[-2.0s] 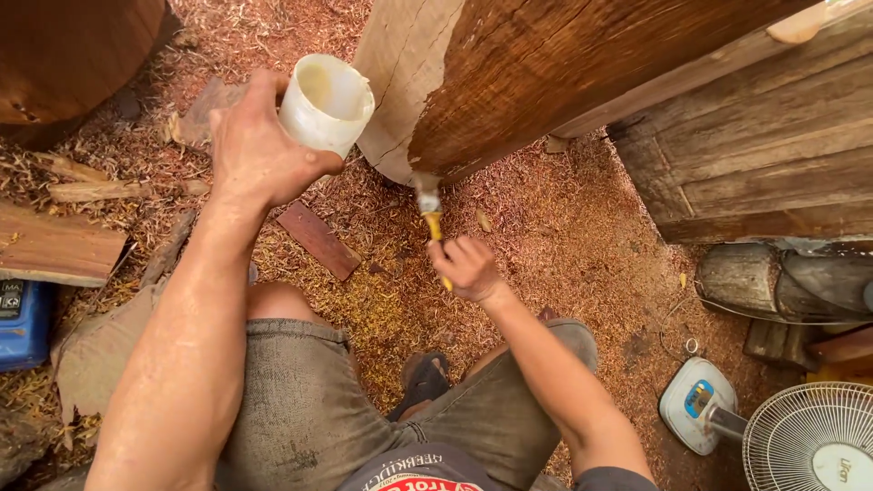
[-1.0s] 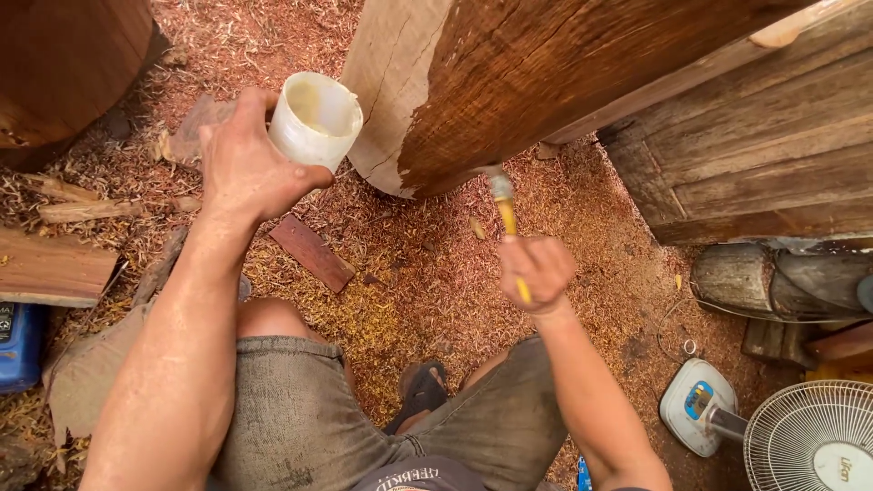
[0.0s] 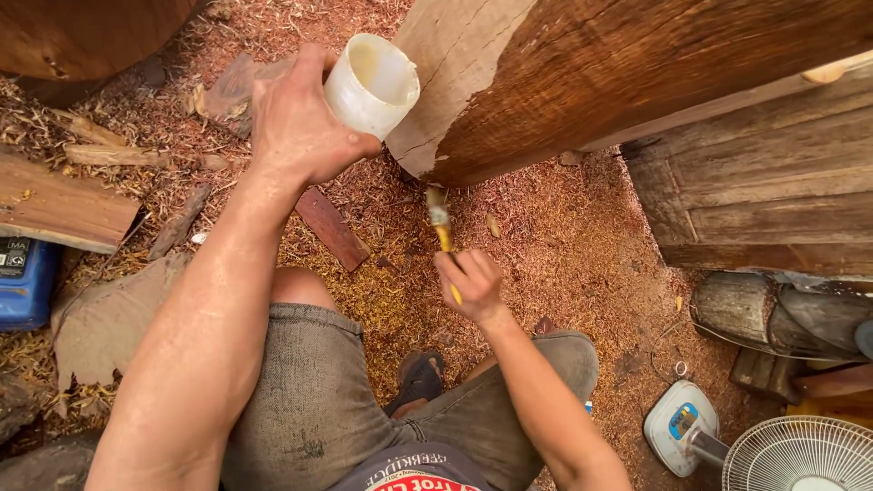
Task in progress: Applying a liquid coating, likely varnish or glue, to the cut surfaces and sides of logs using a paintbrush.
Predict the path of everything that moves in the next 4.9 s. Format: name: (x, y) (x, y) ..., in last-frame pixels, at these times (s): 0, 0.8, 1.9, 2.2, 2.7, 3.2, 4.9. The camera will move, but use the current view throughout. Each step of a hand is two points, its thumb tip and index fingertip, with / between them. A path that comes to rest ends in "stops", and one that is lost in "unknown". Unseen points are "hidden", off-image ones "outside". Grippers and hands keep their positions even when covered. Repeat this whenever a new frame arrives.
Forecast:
white plastic cup: (372, 86) (372, 92) (374, 100) (371, 96) (375, 92) (472, 89) outside
yellow-handled paintbrush: (443, 237) (453, 230) (431, 209) (461, 191) (463, 184) (522, 83) hidden
left hand: (370, 149)/(336, 65) (372, 155)/(337, 70) (372, 157)/(336, 77) (371, 155)/(336, 76) (374, 151)/(336, 63) (437, 142)/(436, 47) (329, 66)/outside
right hand: (446, 258)/(442, 253) (453, 250)/(448, 246) (430, 225)/(429, 222) (457, 209)/(455, 205) (459, 191)/(459, 184) (502, 78)/(505, 75) unknown

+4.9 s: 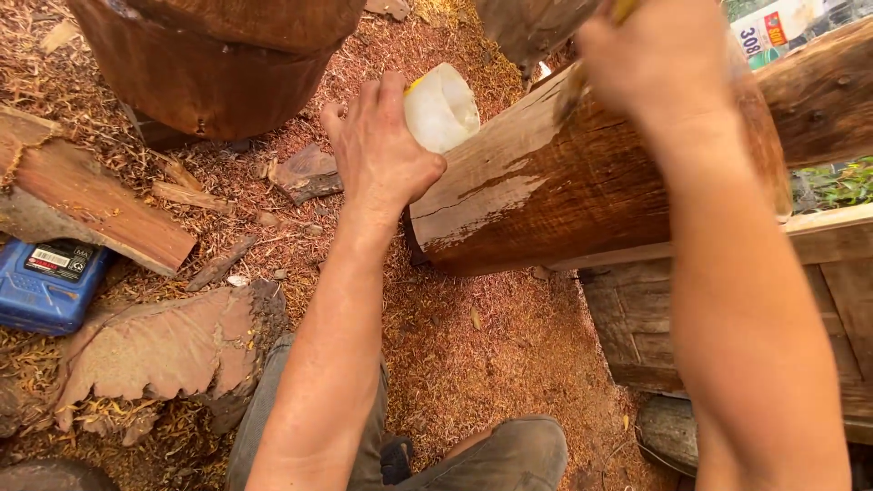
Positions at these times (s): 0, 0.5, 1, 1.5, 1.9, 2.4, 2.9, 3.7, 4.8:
white plastic cup: (441, 109) (431, 102) (431, 105) (433, 106) (426, 100) (404, 95) (404, 95) (433, 130) (448, 206)
yellow-handled paintbrush: hidden (547, 142) (557, 193) (635, 192) (515, 185) (444, 227) (416, 230) (497, 251) (580, 233)
left hand: (431, 166)/(401, 82) (429, 155)/(394, 79) (432, 160)/(395, 81) (428, 163)/(395, 85) (431, 158)/(391, 77) (413, 144)/(366, 74) (411, 146)/(366, 78) (425, 177)/(406, 109) (421, 233)/(429, 181)

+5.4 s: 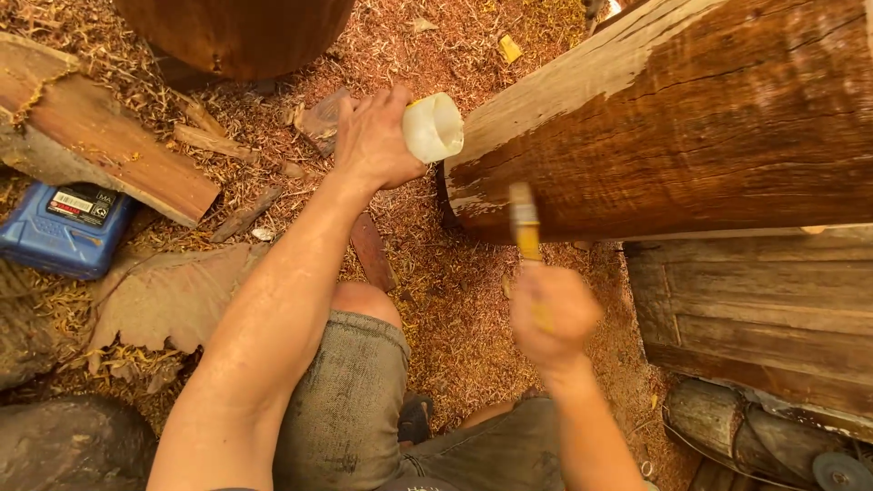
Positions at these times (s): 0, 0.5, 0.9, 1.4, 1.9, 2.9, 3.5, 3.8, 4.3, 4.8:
white plastic cup: (432, 128) (420, 207) (429, 215) (428, 211) (426, 207) (430, 197) (436, 198) (436, 201) (435, 191) (439, 197)
yellow-handled paintbrush: (529, 248) (482, 241) (518, 241) (508, 258) (514, 257) (470, 179) (452, 174) (458, 161) hidden hidden
left hand: (418, 170)/(401, 95) (398, 224)/(406, 196) (410, 235)/(418, 200) (407, 233)/(418, 198) (408, 230)/(418, 196) (408, 217)/(414, 187) (410, 219)/(419, 187) (417, 216)/(420, 182) stops
right hand: (527, 270)/(524, 272) (474, 260)/(476, 255) (504, 261)/(507, 257) (502, 276)/(501, 274) (501, 277)/(504, 274) (462, 177)/(465, 178) (441, 176)/(446, 173) (448, 165)/(451, 161) (472, 117)/(478, 117) (485, 112)/(493, 114)

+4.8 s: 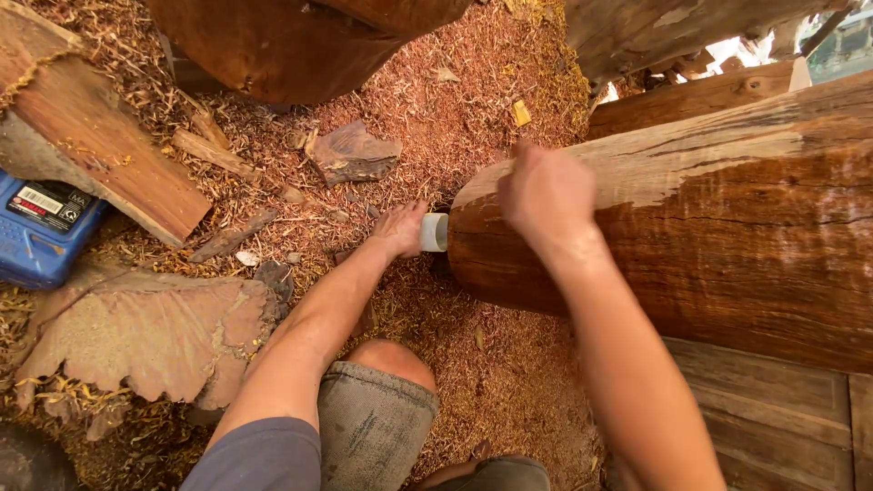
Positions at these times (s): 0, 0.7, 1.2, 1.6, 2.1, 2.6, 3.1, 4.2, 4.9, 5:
white plastic cup: (435, 232) (427, 232) (414, 197) (386, 195) (375, 185) (376, 159) (420, 146) (632, 364) (659, 339) (632, 329)
yellow-handled paintbrush: hidden (456, 191) (423, 307) (432, 237) (427, 265) (498, 322) (475, 270) (757, 461) outside outside
left hand: (411, 245)/(421, 211) (400, 248)/(409, 219) (404, 233)/(394, 181) (376, 233)/(368, 173) (370, 225)/(357, 164) (371, 199)/(361, 141) (415, 183)/(420, 125) (603, 377)/(642, 329) (633, 375)/(656, 309) (609, 370)/(628, 300)
right hand: (513, 165)/(519, 168) (449, 194)/(456, 187) (419, 321)/(418, 314) (433, 267)/(437, 256) (433, 289)/(435, 282) (499, 341)/(499, 335) (481, 278)/(482, 269) (781, 458)/(752, 459) outside outside

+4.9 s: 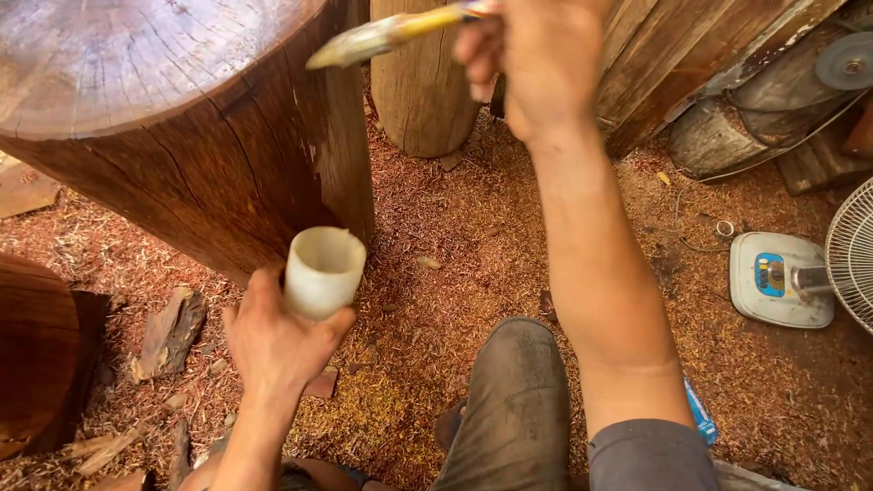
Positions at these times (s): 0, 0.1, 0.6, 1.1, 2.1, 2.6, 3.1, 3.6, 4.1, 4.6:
white plastic cup: (325, 271) (304, 292) (232, 312) (229, 311) (230, 319) (258, 319) (273, 317) (261, 318) hidden hidden
yellow-handled paintbrush: (430, 22) (478, 84) (435, 109) (397, 228) (396, 172) (399, 203) (382, 257) (387, 247) (390, 162) outside
left hand: (340, 314)/(281, 273) (324, 335)/(264, 294) (268, 343)/(191, 308) (263, 341)/(188, 308) (264, 347)/(192, 309) (279, 356)/(217, 316) (292, 352)/(235, 312) (291, 350)/(232, 309) unknown
right hand: outside/(474, 6) (511, 36)/(494, 69) (494, 124)/(472, 130) (423, 216)/(413, 231) (444, 176)/(428, 188) (435, 209)/(419, 218) (406, 247)/(394, 254) (416, 239)/(406, 253) unknown

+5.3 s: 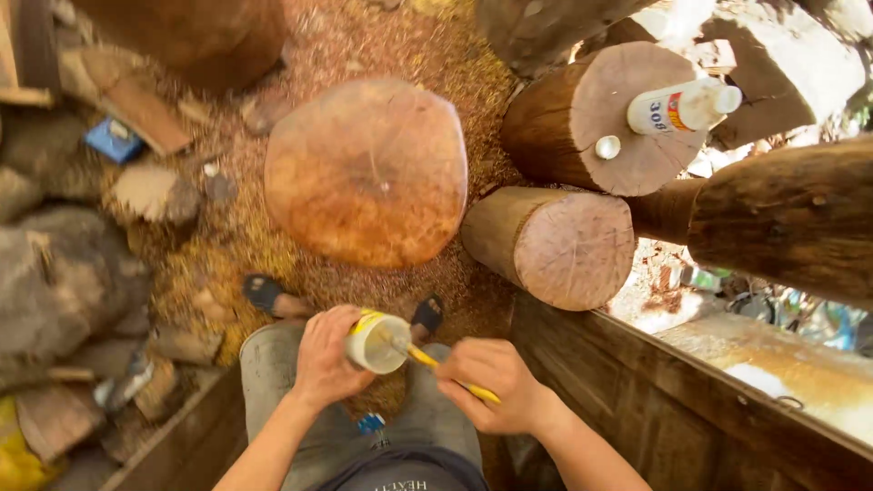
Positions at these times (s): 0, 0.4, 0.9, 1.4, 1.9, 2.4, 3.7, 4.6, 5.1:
white plastic cup: (378, 341) (412, 339) (355, 277) (331, 287) (329, 284) (329, 284) (417, 268) (359, 285) (343, 290)
yellow-handled paintbrush: (434, 364) (443, 364) (442, 291) (435, 290) (397, 284) (430, 312) (443, 292) (463, 293) (442, 264)
left hand: (376, 356)/(356, 312) (412, 357)/(392, 320) (371, 297)/(332, 274) (348, 299)/(313, 281) (344, 299)/(313, 279) (343, 299)/(310, 278) (420, 283)/(400, 262) (374, 295)/(340, 280) (359, 299)/(327, 287)
right hand: (442, 380)/(445, 372) (447, 378)/(447, 370) (452, 303)/(453, 306) (444, 296)/(448, 300) (404, 296)/(400, 294) (430, 314)/(425, 319) (441, 297)/(436, 291) (455, 294)/(453, 296) (446, 271)/(443, 273)

